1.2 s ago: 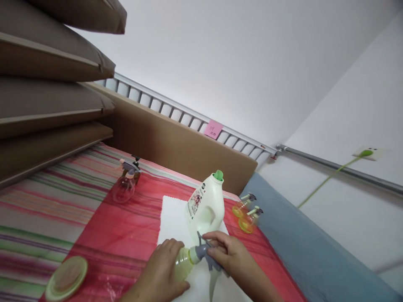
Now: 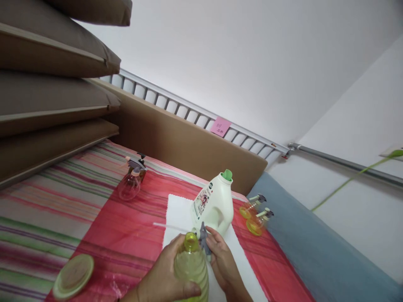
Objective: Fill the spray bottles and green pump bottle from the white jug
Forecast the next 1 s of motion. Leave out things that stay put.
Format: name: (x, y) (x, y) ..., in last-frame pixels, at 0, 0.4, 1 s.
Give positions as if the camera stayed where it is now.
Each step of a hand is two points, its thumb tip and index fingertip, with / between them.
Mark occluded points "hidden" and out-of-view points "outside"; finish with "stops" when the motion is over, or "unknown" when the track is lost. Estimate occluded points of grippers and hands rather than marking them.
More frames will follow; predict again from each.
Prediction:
yellow-green translucent spray bottle: (191, 270) (188, 265) (182, 243)
gray and green trigger spray head with tube: (203, 239) (162, 226) (162, 226)
left hand: (201, 293)/(197, 244) (190, 277)/(189, 237) (188, 259)/(182, 226)
right hand: (206, 237)/(201, 228) (220, 238)/(218, 233) (223, 210)/(225, 218)

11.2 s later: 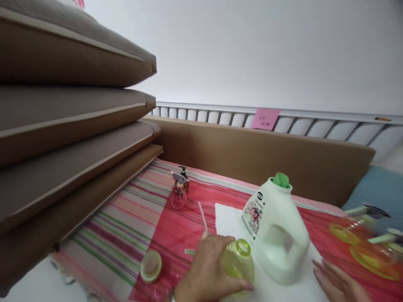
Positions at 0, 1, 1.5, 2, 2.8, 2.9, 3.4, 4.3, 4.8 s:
yellow-green translucent spray bottle: (238, 265) hidden hidden outside outside outside outside outside outside
gray and green trigger spray head with tube: (205, 228) (237, 280) outside outside hidden hidden outside outside outside

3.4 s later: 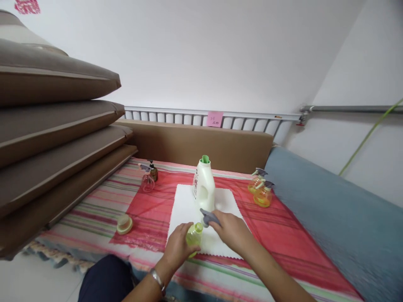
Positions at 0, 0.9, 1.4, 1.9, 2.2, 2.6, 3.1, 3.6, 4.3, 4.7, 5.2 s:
gray and green trigger spray head with tube: (210, 218) (201, 226) (197, 216) (197, 222) (199, 221) (199, 226) (197, 226) (197, 215) (197, 215) (196, 217) (194, 220)
right hand: (213, 221)/(213, 224) (215, 225)/(198, 218) (195, 223)/(198, 208) (200, 221)/(195, 209) (200, 220)/(196, 210) (198, 216)/(195, 208) (207, 226)/(193, 225) (195, 215)/(199, 198) (196, 213)/(202, 198) (202, 213)/(195, 199) (195, 221)/(195, 219)

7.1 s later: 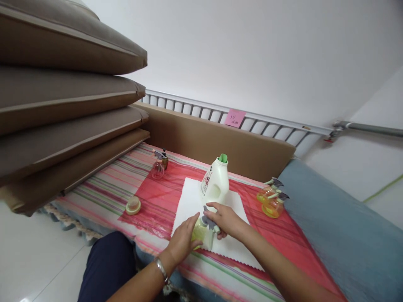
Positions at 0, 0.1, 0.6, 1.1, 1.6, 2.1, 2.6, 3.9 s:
right hand: (209, 210)/(206, 203) (213, 210)/(205, 202) (210, 218)/(206, 202) (216, 211)/(207, 198) (213, 217)/(211, 203) (215, 224)/(201, 217) (211, 211)/(211, 200) (210, 207)/(208, 205)

